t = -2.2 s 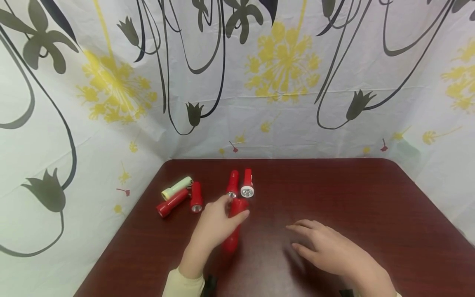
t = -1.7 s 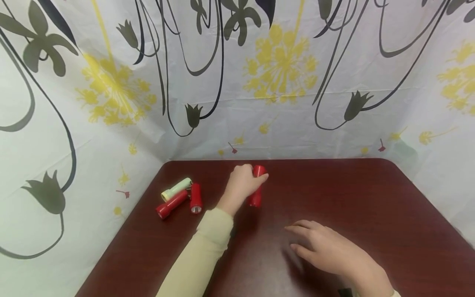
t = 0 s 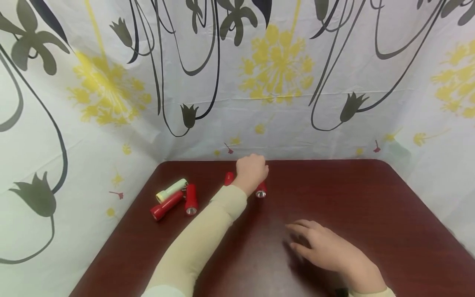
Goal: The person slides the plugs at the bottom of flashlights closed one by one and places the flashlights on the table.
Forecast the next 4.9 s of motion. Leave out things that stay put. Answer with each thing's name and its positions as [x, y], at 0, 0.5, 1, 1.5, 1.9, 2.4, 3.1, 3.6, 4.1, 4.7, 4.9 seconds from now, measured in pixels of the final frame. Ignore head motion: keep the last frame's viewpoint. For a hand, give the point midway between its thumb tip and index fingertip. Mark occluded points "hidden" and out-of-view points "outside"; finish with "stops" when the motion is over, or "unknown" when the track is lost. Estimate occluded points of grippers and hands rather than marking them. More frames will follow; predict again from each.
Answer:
left hand: [268, 170] [257, 201] [243, 224] [241, 231] [239, 232] [238, 233] [233, 231] [199, 210] [169, 202] [167, 209] [169, 212]
right hand: [291, 236] [295, 226] [294, 230] [293, 233] [292, 234] [291, 235] [287, 235] [276, 233] [276, 235] [266, 246] [263, 250]

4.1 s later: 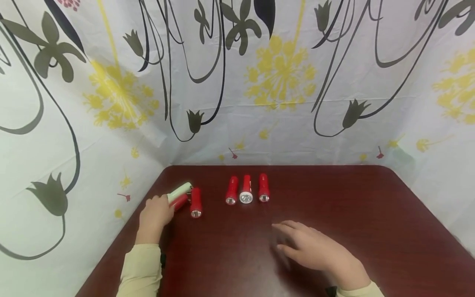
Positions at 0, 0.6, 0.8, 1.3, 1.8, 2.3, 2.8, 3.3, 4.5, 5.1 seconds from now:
red flashlight: [174, 206] [173, 207] [173, 207] [166, 201] [179, 189] [210, 207] [233, 227] [237, 230] [243, 241] [242, 242]
left hand: [174, 204] [172, 211] [174, 214] [169, 210] [184, 190] [222, 213] [246, 228] [250, 232] [257, 244] [255, 241]
right hand: [279, 237] [269, 248] [265, 252] [266, 255] [271, 241] [273, 232] [272, 237] [274, 242] [271, 245] [275, 240]

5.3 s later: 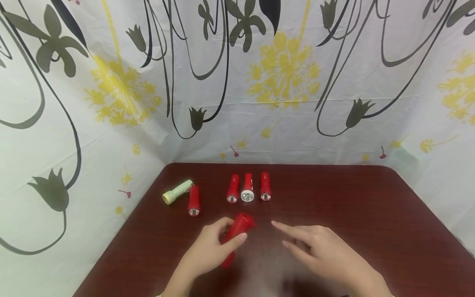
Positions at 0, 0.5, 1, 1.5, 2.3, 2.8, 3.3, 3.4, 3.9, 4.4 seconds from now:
red flashlight: [235, 239] [228, 235] [235, 231] [268, 186] [288, 186] stops
left hand: [247, 233] [240, 228] [245, 219] [274, 176] [294, 178] [293, 180] [291, 172] [290, 169] [278, 176] [249, 208]
right hand: [282, 236] [289, 235] [286, 240] [282, 247] [288, 254] [289, 253] [290, 251] [291, 249] [300, 230] [304, 224]

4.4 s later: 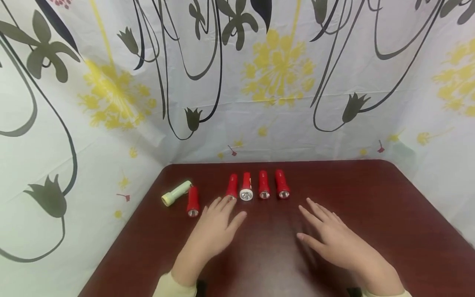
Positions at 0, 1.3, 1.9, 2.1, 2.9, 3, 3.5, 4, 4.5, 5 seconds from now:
right hand: [301, 221] [292, 229] [291, 230] unknown

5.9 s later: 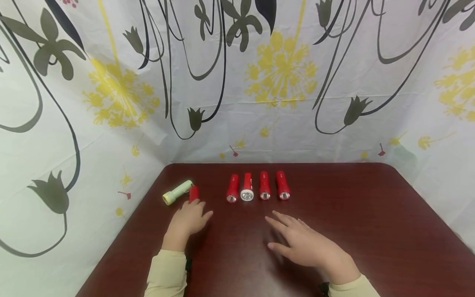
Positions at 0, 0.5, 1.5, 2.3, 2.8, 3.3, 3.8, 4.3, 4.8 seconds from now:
red flashlight: [194, 196] [194, 206] [191, 214] [203, 205] [222, 216] [239, 222] [242, 224] [242, 228] [242, 233]
left hand: [212, 209] [203, 209] [195, 217] [215, 203] [235, 214] [251, 220] [256, 223] [256, 229] [257, 231]

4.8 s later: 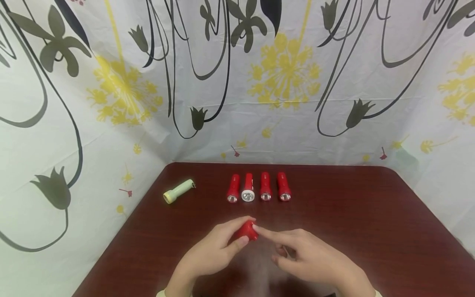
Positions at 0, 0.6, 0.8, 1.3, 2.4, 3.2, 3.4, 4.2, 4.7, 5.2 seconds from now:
red flashlight: [245, 232] [245, 236] [239, 241] [228, 245] [219, 237] [220, 181] [220, 182] [223, 188] stops
left hand: [258, 231] [259, 236] [256, 234] [242, 231] [232, 217] [228, 169] [228, 174] [230, 179] stops
right hand: [266, 245] [271, 244] [273, 244] [285, 240] [290, 239] [292, 240] stops

